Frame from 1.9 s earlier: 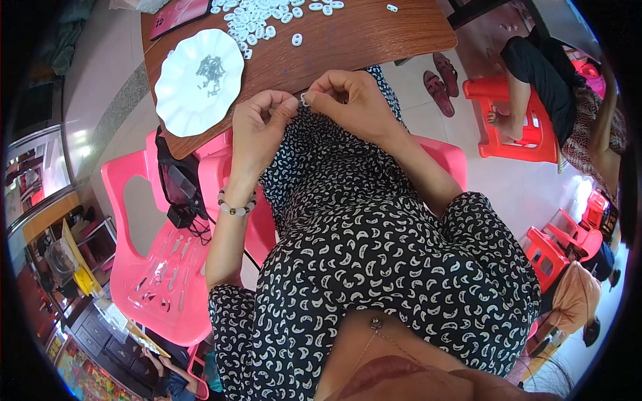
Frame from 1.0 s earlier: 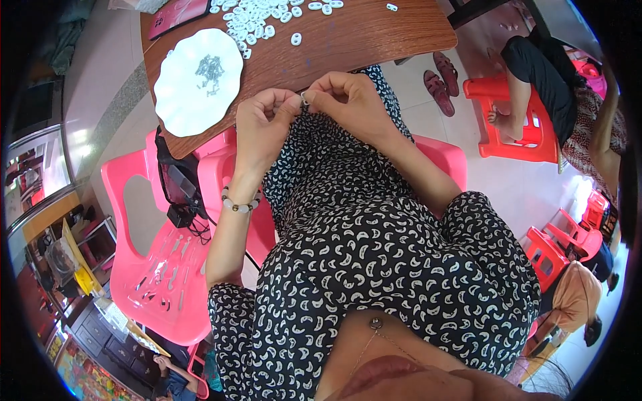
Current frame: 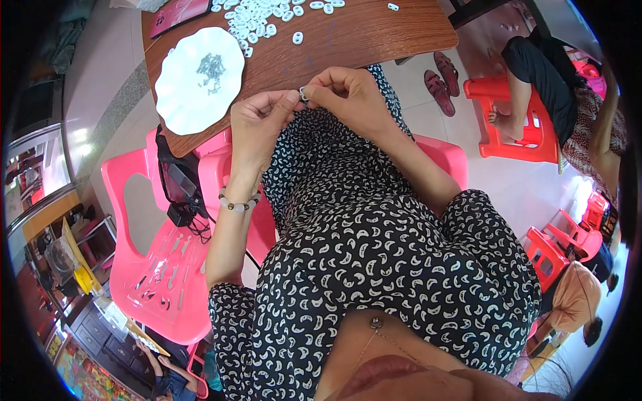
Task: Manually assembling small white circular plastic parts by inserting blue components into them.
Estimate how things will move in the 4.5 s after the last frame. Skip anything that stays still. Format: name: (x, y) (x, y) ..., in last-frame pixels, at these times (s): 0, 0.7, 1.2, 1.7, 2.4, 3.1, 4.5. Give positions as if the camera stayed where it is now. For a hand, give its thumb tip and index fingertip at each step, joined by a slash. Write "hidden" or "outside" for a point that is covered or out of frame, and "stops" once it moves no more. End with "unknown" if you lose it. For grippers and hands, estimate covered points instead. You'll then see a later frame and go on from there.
small white plastic insert piece: (304, 93) (304, 97) (307, 86) (303, 88) (306, 81) (344, 69) (308, 82)
white oval two-hole plastic shell: (298, 38) (298, 38) (298, 38) (298, 38) (298, 38) (296, 38) (296, 71)
tiny metal spring: hidden hidden (299, 88) (297, 85) (296, 82) (335, 67) (299, 82)
left hand: (295, 94)/(298, 95) (296, 97)/(301, 97) (281, 82)/(297, 93) (290, 89)/(296, 93) (279, 81)/(297, 87) (303, 50)/(289, 41) (288, 71)/(295, 64)
right hand: (309, 92)/(310, 95) (310, 95)/(312, 95) (311, 83)/(310, 88) (310, 85)/(309, 88) (312, 79)/(311, 83) (351, 68)/(346, 71) (317, 78)/(309, 87)

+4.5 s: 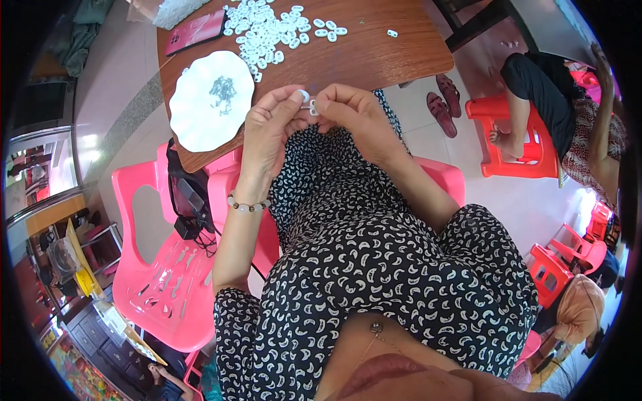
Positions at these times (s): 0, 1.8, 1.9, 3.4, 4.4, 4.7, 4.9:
small white plastic insert piece: (314, 107) (310, 107) (310, 107) (327, 122) (331, 125) stops
white oval two-hole plastic shell: (303, 96) (295, 107) (296, 107) (317, 121) (321, 125) stops
left hand: (296, 96)/(302, 90) (288, 110)/(296, 105) (288, 110)/(296, 105) (307, 124)/(315, 118) (309, 127)/(323, 127) stops
right hand: (322, 103)/(315, 112) (314, 105)/(318, 109) (314, 105)/(318, 109) (333, 123)/(306, 105) (340, 129)/(315, 119) (340, 131)/(310, 116) (334, 134)/(307, 118)

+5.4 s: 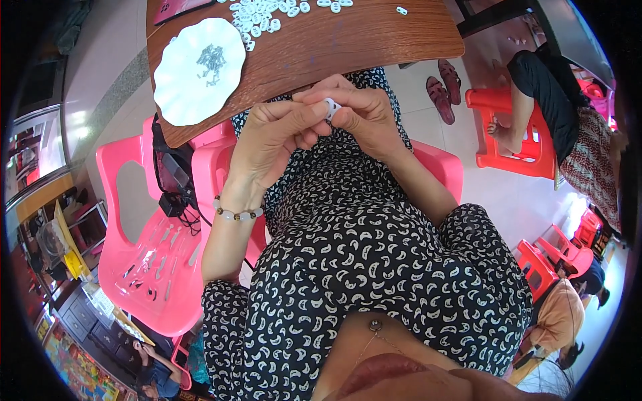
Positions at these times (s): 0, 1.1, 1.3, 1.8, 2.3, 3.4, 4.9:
white oval two-hole plastic shell: (329, 107) (326, 98) (331, 102) (332, 101) (325, 98) (321, 89) (304, 93)
left hand: (314, 107)/(324, 109) (313, 101)/(324, 100) (315, 101)/(325, 98) (313, 106)/(324, 105) (311, 99)/(321, 97) (305, 87)/(322, 97) (295, 98)/(302, 102)
right hand: (339, 118)/(308, 100) (337, 104)/(301, 90) (340, 107)/(303, 94) (338, 108)/(307, 102) (344, 94)/(295, 88) (333, 84)/(301, 71) (320, 92)/(286, 88)

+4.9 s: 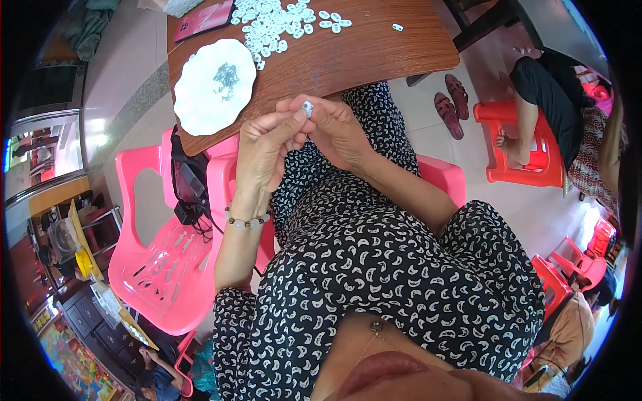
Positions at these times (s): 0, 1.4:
right hand: (320, 107)/(291, 104) (351, 46)/(348, 37)

